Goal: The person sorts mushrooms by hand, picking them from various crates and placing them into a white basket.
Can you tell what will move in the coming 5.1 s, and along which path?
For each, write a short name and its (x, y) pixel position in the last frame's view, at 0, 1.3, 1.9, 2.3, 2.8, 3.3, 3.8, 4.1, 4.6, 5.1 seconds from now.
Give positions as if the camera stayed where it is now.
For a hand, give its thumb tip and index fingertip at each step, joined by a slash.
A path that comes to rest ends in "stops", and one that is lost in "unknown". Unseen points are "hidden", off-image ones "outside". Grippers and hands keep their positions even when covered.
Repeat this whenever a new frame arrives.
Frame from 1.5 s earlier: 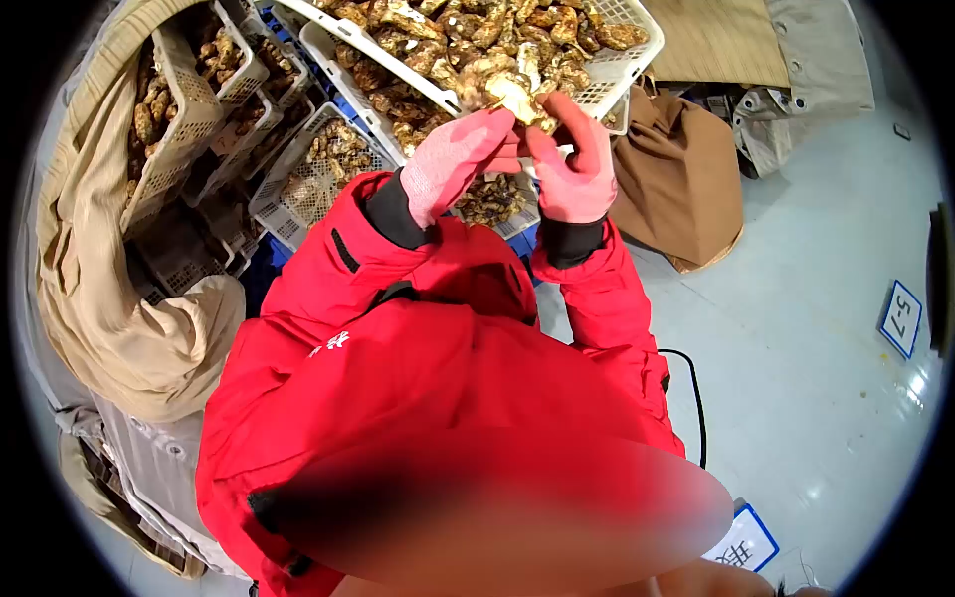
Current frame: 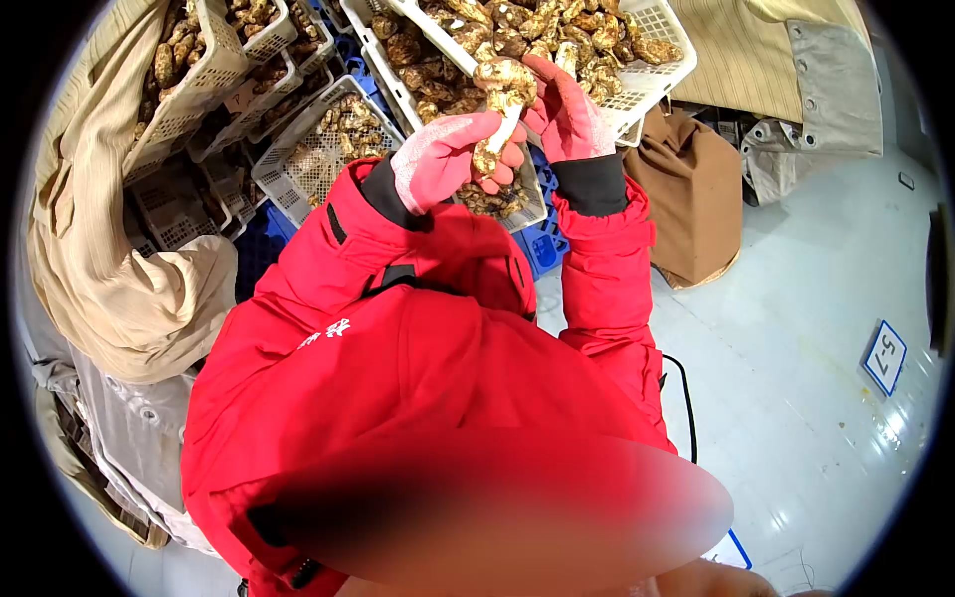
pale-stemmed mushroom: (503, 104) (437, 74) (387, 79) (380, 79) (370, 86) (329, 185) (345, 197) (351, 187) hidden hidden
left hand: (489, 114)/(520, 135) (402, 95)/(459, 102) (378, 104)/(415, 109) (368, 98)/(403, 107) (359, 105)/(396, 112) (359, 196)/(352, 199) (348, 196)/(354, 207) (356, 193)/(361, 200) (353, 156)/(357, 168) (354, 174)/(354, 185)
right hand: (574, 80)/(534, 62) (544, 67)/(521, 47) (639, 94)/(622, 78) (632, 94)/(622, 81) (623, 95)/(614, 82) (609, 103)/(606, 83) (576, 112)/(578, 93) (576, 112)/(575, 93) (573, 110)/(575, 92) (568, 110)/(570, 90)

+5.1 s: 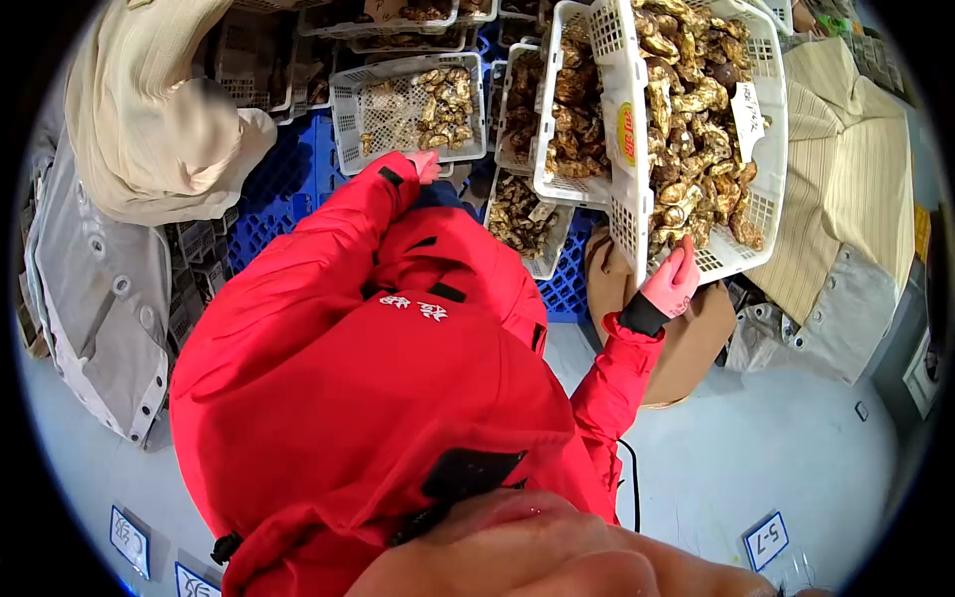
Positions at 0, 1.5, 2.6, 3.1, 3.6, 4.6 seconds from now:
left hand: (436, 152)/(430, 162) (435, 146)/(433, 153) (444, 145)/(444, 151) (458, 138)/(441, 127) (454, 125)/(454, 131) (451, 138)/(448, 148)

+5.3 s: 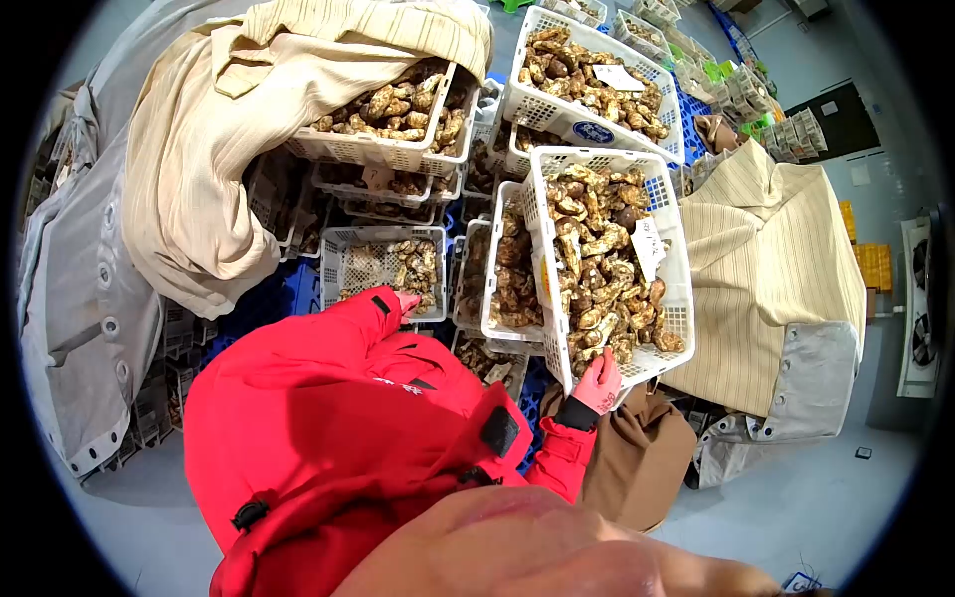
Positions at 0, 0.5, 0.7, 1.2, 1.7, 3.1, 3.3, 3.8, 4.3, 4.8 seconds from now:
handful of small mushrooms: hidden hidden hidden hidden hidden hidden hidden (390, 255) (360, 283) (369, 302)
left hand: (418, 295)/(416, 301) (418, 299)/(417, 304) (418, 297)/(417, 302) (412, 303)/(396, 295) (398, 310)/(394, 309) (419, 253)/(402, 246) (418, 253)/(405, 242) (394, 242)/(395, 245) (350, 267)/(368, 269) (370, 291)/(377, 286)
right hand: (598, 360)/(606, 350) (598, 360)/(606, 350) (599, 360)/(607, 350) (597, 360)/(604, 349) (596, 359)/(602, 348) (478, 423)/(478, 421) (475, 417)/(473, 416) (473, 422)/(471, 422) (434, 362)/(430, 360) (375, 283)/(378, 273)

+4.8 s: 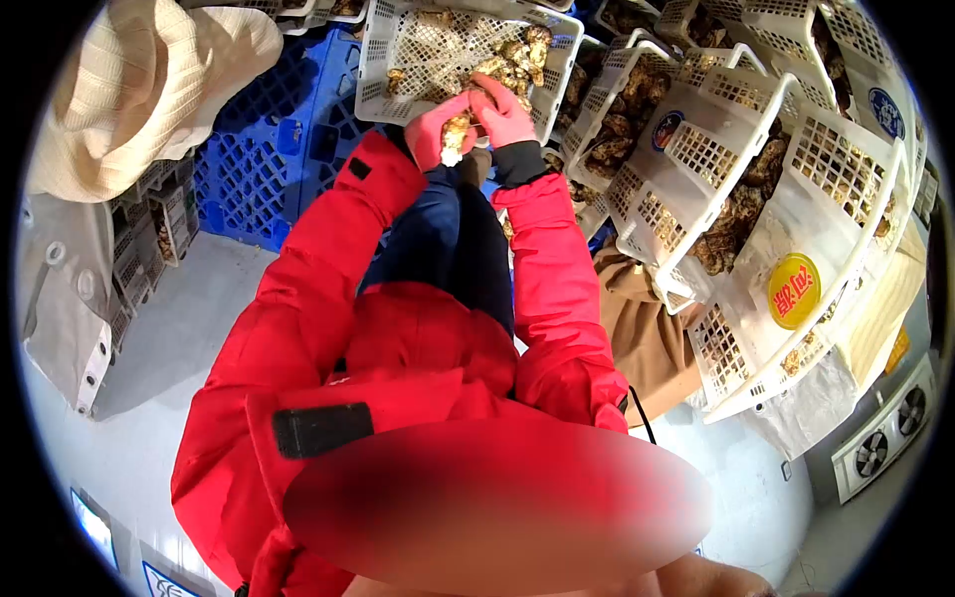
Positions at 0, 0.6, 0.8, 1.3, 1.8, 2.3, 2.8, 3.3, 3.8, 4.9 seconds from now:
handful of small mushrooms: (455, 133) (401, 153) (405, 155) (398, 140) (399, 137) (414, 139) (407, 139) (407, 148) (410, 149) (421, 115)
left hand: (464, 119)/(476, 106) (392, 130)/(414, 128) (397, 132)/(417, 131) (388, 119)/(407, 116) (385, 118)/(408, 112) (398, 116)/(421, 113) (388, 118)/(414, 111) (388, 128)/(413, 121) (392, 130)/(417, 123) (402, 98)/(426, 91)
right hand: (475, 101)/(480, 80) (514, 69)/(530, 59) (511, 72)/(525, 67) (507, 46)/(508, 41) (505, 62)/(510, 59) (434, 145)/(434, 129) (491, 105)/(505, 93) (491, 84)/(505, 74) (500, 111)/(517, 116) (494, 95)/(498, 90)

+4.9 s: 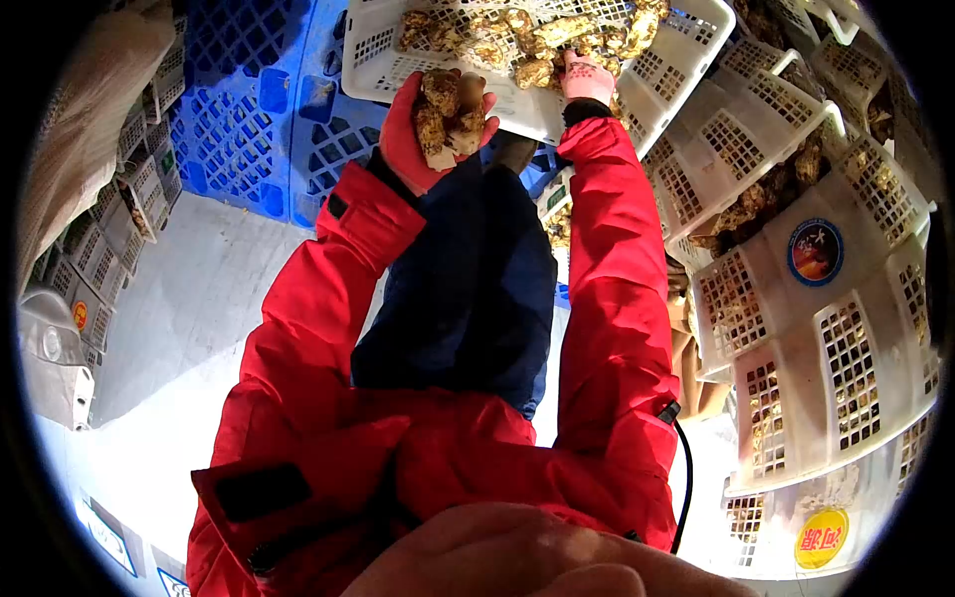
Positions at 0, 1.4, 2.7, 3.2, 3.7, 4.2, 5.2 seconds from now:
handful of small mushrooms: (449, 116) hidden (654, 542) (639, 520) (625, 501) (626, 476) (652, 470)

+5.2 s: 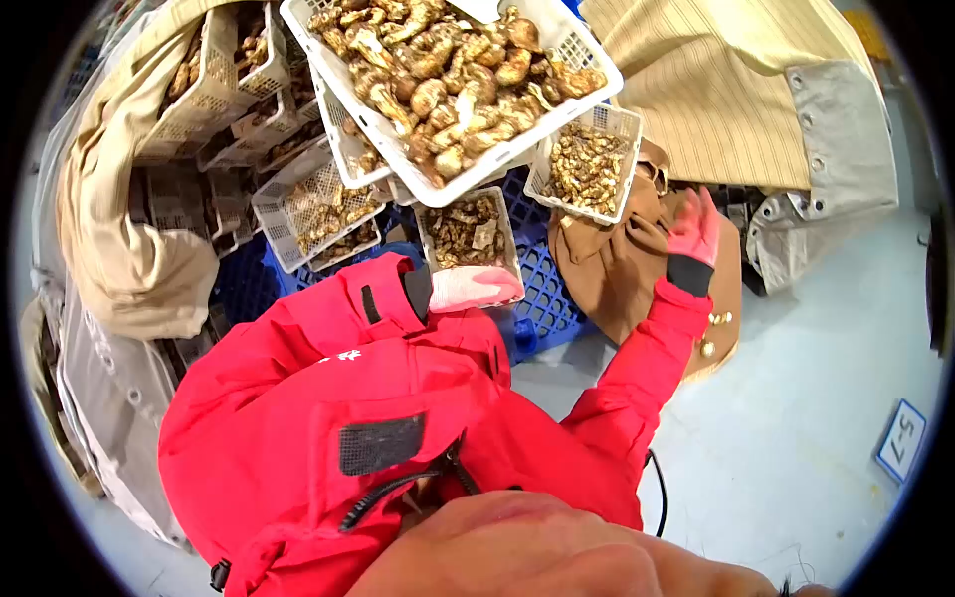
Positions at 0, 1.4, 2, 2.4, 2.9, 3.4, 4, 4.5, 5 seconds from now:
large brown-capped mushroom: hidden (291, 63) (297, 89) (300, 103) (309, 118) (303, 123) (346, 117) (315, 118) (323, 112)
left hand: (508, 291)/(518, 296) (276, 75)/(305, 70) (261, 99)/(303, 105) (287, 107)/(318, 114) (298, 122)/(332, 130) (289, 130)/(312, 145) (335, 149)/(346, 145) (303, 135)/(327, 150) (311, 143)/(336, 147)
right hand: (707, 212)/(702, 190) (295, 95)/(326, 70) (331, 25)/(327, 31) (364, 22)/(365, 29) (332, 53)/(330, 53) (351, 45)/(340, 54) (356, 71)/(364, 66) (360, 60)/(362, 69) (322, 74)/(341, 65)

